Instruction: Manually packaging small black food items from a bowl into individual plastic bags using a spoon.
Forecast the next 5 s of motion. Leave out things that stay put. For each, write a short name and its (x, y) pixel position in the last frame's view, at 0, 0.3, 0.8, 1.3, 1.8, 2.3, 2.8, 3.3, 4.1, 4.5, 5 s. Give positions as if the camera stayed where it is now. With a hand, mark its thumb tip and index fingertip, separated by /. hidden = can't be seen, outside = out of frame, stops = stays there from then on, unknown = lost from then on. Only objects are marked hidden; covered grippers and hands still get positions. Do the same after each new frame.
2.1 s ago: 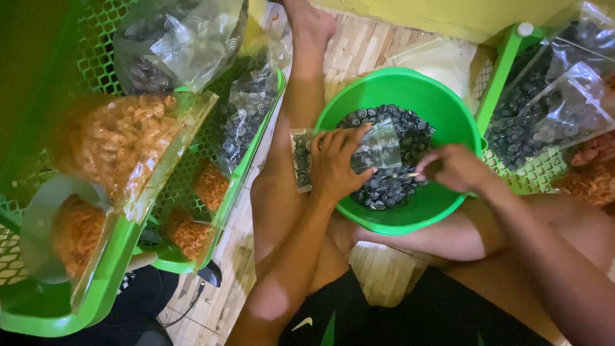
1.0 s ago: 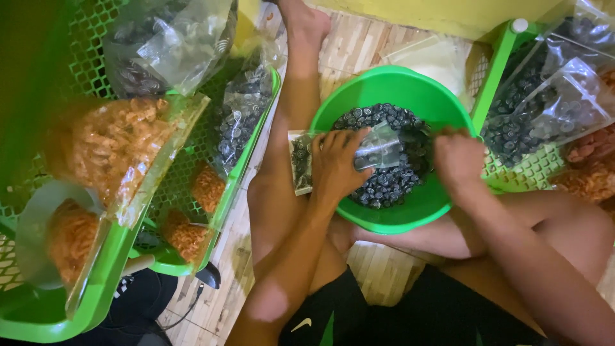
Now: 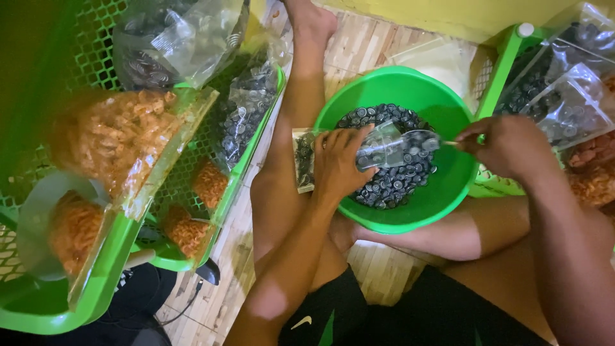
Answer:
metal spoon: (438, 142) (388, 151) (434, 135) (392, 176) (443, 146) (428, 125) (420, 148) (412, 169) (428, 141) (405, 149) (405, 168)
right hand: (457, 143)/(456, 143) (402, 157)/(393, 151) (454, 143)/(445, 142) (397, 179)/(391, 181) (467, 144)/(461, 144) (458, 135)/(459, 140) (406, 174)/(406, 184) (433, 175)/(430, 166) (451, 151)/(450, 150) (409, 164)/(410, 171) (417, 170)/(413, 164)

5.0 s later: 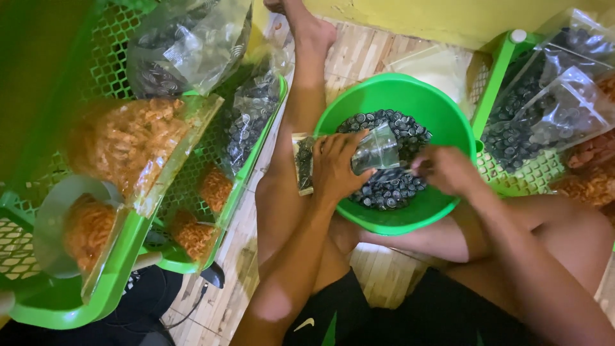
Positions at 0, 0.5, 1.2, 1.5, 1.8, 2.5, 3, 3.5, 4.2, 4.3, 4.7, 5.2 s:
metal spoon: (406, 171) (400, 144) (386, 177) (407, 173) (425, 148) (402, 155) (407, 180) (393, 150) (412, 135) (401, 140) (393, 175) (426, 170)
right hand: (418, 172)/(413, 167) (422, 156)/(409, 153) (395, 189)/(392, 188) (432, 177)/(416, 170) (447, 149)/(436, 147) (401, 172)/(403, 177) (421, 177)/(418, 173) (410, 160)/(409, 159) (422, 138)/(425, 138) (410, 150)/(413, 156) (400, 183)/(401, 182) (442, 163)/(436, 171)

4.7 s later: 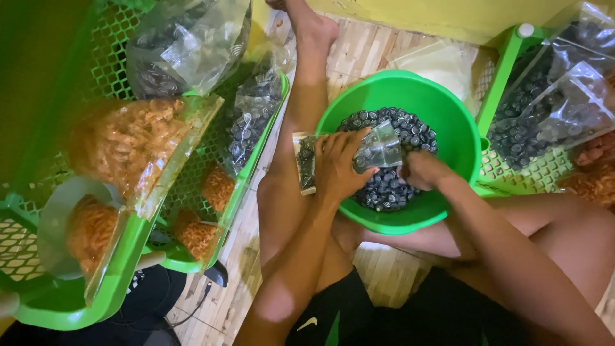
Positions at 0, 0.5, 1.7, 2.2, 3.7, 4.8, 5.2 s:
metal spoon: (397, 174) (431, 169) (386, 180) (430, 168) (396, 173) (430, 124) (401, 141)
right hand: (404, 182)/(405, 180) (447, 162)/(440, 170) (395, 190)/(396, 190) (450, 165)/(440, 166) (409, 183)/(403, 173) (458, 129)/(457, 130) (407, 155)/(408, 161)

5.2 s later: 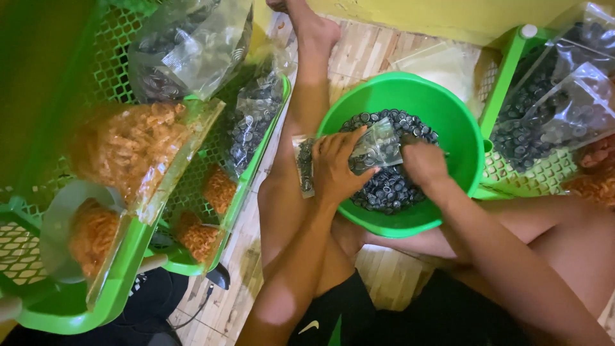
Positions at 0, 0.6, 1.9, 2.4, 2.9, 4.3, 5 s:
metal spoon: (405, 142) (422, 173) (405, 152) (415, 170) (402, 133) (438, 160) (400, 131)
right hand: (410, 157)/(411, 163) (436, 168)/(432, 165) (413, 165)/(415, 171) (428, 168)/(423, 165) (434, 139)/(436, 146) (451, 155)/(446, 150) (433, 128)/(427, 133)

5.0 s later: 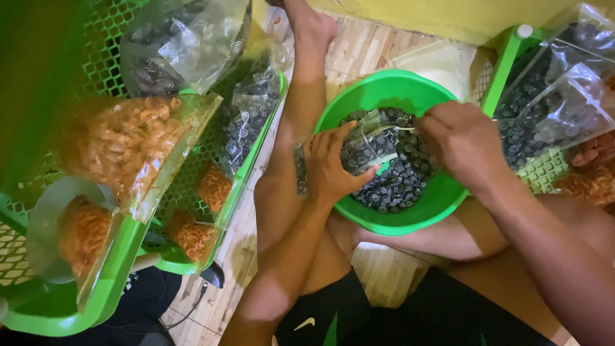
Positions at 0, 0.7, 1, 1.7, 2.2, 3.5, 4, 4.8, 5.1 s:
small clear plastic bag of black snacks: (349, 152) (357, 154) (370, 154) (357, 151) (350, 151) (350, 148) (353, 150) (345, 148) (352, 150)
metal spoon: (399, 128) (413, 125) (420, 129) (445, 143) (393, 132) (396, 171) (450, 132) (433, 129) (408, 143)
left hand: (376, 166)/(353, 124) (384, 173)/(370, 129) (393, 174)/(385, 129) (386, 165)/(369, 124) (380, 164)/(357, 120) (380, 164)/(357, 118) (381, 166)/(364, 124) (375, 167)/(347, 119) (381, 171)/(364, 126)
right hand: (431, 125)/(425, 130) (423, 127)/(420, 127) (409, 156)/(409, 159) (460, 139)/(461, 138) (420, 134)/(420, 133) (406, 177)/(402, 173) (473, 127)/(478, 140) (454, 129)/(454, 133) (417, 152)/(418, 155)

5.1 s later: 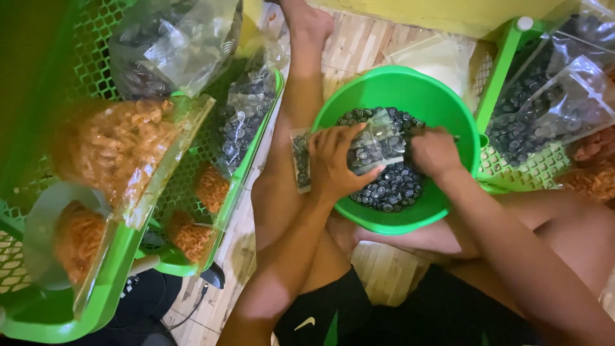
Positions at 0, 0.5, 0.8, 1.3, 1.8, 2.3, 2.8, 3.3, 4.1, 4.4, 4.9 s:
small clear plastic bag of black snacks: (353, 149) (354, 149) (352, 149) (351, 148) (344, 147) (372, 147) (385, 158) (378, 154) (376, 159) (377, 162) (381, 169)
metal spoon: (409, 139) (399, 177) (435, 153) (400, 121) (445, 98) (409, 167) hidden hidden (411, 180) (425, 174) (422, 177)
left hand: (382, 169)/(364, 125) (383, 169)/(365, 122) (384, 164)/(363, 123) (383, 163)/(357, 121) (371, 161)/(340, 121) (389, 175)/(352, 122) (406, 177)/(378, 146) (388, 192)/(376, 154) (389, 183)/(373, 141) (390, 190)/(378, 143) (394, 200)/(381, 140)
right hand: (418, 149)/(420, 152) (406, 175)/(404, 174) (449, 144)/(443, 151) (429, 114)/(437, 126) (481, 90)/(475, 101) (425, 167)/(423, 161) (385, 179)/(391, 157) (393, 173)/(392, 162) (388, 179)/(401, 157) (401, 168)/(406, 165) (405, 170)/(402, 168)

